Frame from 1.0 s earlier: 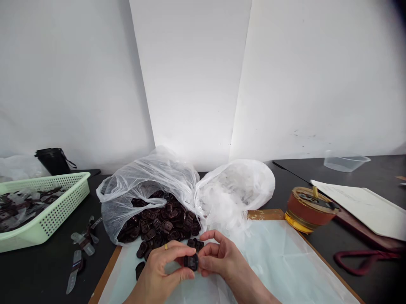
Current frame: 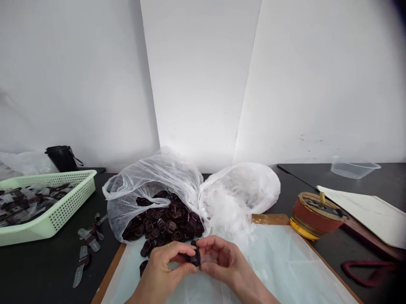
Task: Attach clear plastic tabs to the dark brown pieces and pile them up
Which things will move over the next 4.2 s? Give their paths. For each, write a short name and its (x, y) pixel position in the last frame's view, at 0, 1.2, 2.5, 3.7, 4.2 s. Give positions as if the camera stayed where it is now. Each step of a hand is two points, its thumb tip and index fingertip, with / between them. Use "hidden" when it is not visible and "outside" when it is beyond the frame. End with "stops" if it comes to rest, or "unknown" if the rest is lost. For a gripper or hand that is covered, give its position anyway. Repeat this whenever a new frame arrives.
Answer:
left hand: (193, 268)/(196, 256) (191, 260)/(199, 262) (188, 254)/(191, 255) (192, 251)/(192, 250) (122, 211)/(113, 208)
right hand: (201, 266)/(199, 248) (193, 267)/(192, 252) (200, 265)/(200, 255) (197, 266)/(198, 255) (220, 256)/(215, 258)

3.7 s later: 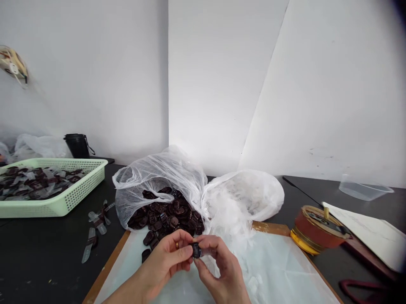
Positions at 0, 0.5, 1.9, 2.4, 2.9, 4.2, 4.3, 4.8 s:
dark brown piece with clear tab: (196, 250) hidden (101, 227) stops
clear plastic tab: hidden hidden (206, 254) (204, 253) (206, 243) (196, 251) (197, 251) (197, 254)
left hand: (195, 244)/(194, 244) (132, 199)/(124, 196) (210, 271)/(204, 273) (212, 282)/(209, 284) (181, 249)/(188, 246) (185, 241)/(185, 236) (186, 242)/(186, 237) (189, 244)/(188, 241)
right hand: (197, 259)/(200, 249) (219, 255)/(214, 255) (209, 239)/(208, 247) (207, 244)/(204, 241) (209, 243)/(209, 245) (203, 259)/(196, 264) stops

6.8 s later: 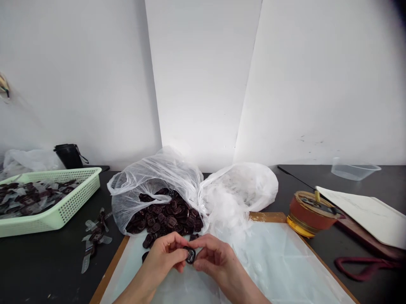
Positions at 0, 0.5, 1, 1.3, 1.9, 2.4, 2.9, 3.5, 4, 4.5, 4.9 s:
dark brown piece: (190, 255) (193, 254) (194, 253) (195, 252) (197, 252) (197, 252) (197, 256) (198, 252) (198, 251) (147, 243) (98, 235)
clear plastic tab: (196, 253) (194, 249) (196, 250) (198, 250) (198, 251) (198, 251) (197, 255) (188, 245) (189, 245) (111, 211) hidden
left hand: (190, 252)/(190, 250) (195, 251)/(197, 241) (195, 247)/(200, 238) (195, 246)/(201, 238) (197, 251)/(200, 240) (199, 257)/(203, 245) (199, 248)/(202, 246) (184, 233)/(181, 237) (190, 239)/(192, 240) (110, 203)/(104, 199) (157, 214)/(157, 212)
right hand: (192, 263)/(189, 248) (195, 251)/(196, 252) (199, 243)/(200, 246) (200, 243)/(201, 247) (198, 250)/(204, 242) (199, 251)/(206, 241) (199, 253)/(205, 245) (198, 260)/(195, 252) (197, 259)/(195, 249) (229, 237)/(223, 240) (234, 257)/(218, 258)

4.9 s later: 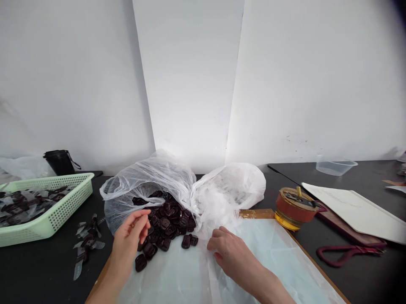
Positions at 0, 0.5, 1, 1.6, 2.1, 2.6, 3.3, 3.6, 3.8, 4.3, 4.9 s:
dark brown piece: (186, 241) hidden hidden hidden (175, 251) (178, 235) (179, 236) (179, 237) (180, 237) (181, 236) (184, 239)
clear plastic tab: hidden (187, 247) (189, 249) (191, 235) (191, 235) (190, 235) (189, 238) (188, 239) stops
left hand: (149, 216)/(150, 214) (183, 244)/(186, 238) (184, 242)/(188, 241) (183, 249)/(190, 251) (178, 255)/(182, 252) (176, 233)/(171, 238) (179, 234)/(172, 243) (179, 235)/(172, 244) (180, 235)/(173, 245) (180, 235)/(174, 243) (183, 238)/(178, 245)
right hand: (224, 253)/(209, 256) (191, 253)/(190, 248) (192, 245)/(194, 249) (197, 236)/(197, 235) (197, 234)/(198, 236) (198, 230)/(200, 240) (196, 236)/(197, 244) (196, 240)/(196, 249) (195, 239)/(196, 248) (191, 239)/(190, 240) (192, 244)/(193, 249)

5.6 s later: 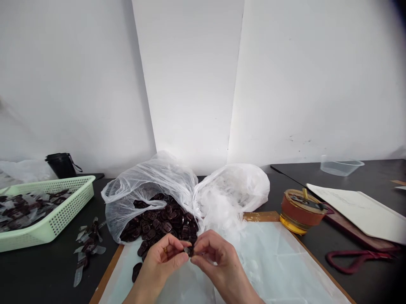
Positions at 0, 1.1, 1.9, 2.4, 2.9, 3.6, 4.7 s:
dark brown piece: (189, 251) (189, 262) (191, 257) (153, 264) (156, 260) (172, 254) (190, 256)
clear plastic tab: (190, 253) (193, 257) (191, 258) (180, 258) (180, 259) (191, 261) (194, 255)
left hand: (189, 251)/(182, 252) (193, 265)/(196, 255) (193, 266)/(192, 251) (194, 271)/(191, 248) (194, 270)/(191, 250) (194, 269)/(194, 252) (197, 269)/(195, 252)
right hand: (193, 257)/(194, 255) (197, 244)/(196, 253) (188, 252)/(196, 255) unknown

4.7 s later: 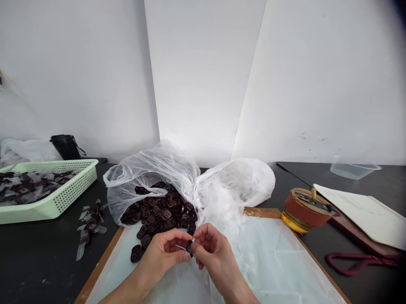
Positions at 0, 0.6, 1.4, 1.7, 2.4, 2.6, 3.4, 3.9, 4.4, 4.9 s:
dark brown piece: (190, 247) (166, 251) (155, 259) (125, 224) (73, 229) stops
clear plastic tab: (192, 243) (179, 244) (179, 241) (155, 225) hidden hidden hidden hidden hidden hidden
dark brown piece: hidden hidden hidden hidden (161, 238) (161, 238) (173, 233) (169, 232) (176, 233) (181, 238)
clear plastic tab: hidden hidden hidden hidden hidden hidden (203, 230) (193, 238) (188, 236) (189, 242)
left hand: (194, 257)/(193, 241) (186, 241)/(182, 238) (185, 246)/(183, 237) (147, 218)/(152, 218) (157, 239)/(159, 235) (160, 230)/(162, 234) (174, 226)/(174, 229) (173, 226)/(171, 224) (178, 234)/(181, 220) (182, 238)/(179, 235)
right hand: (191, 243)/(196, 240) (183, 257)/(179, 243) (183, 251)/(184, 245) unknown

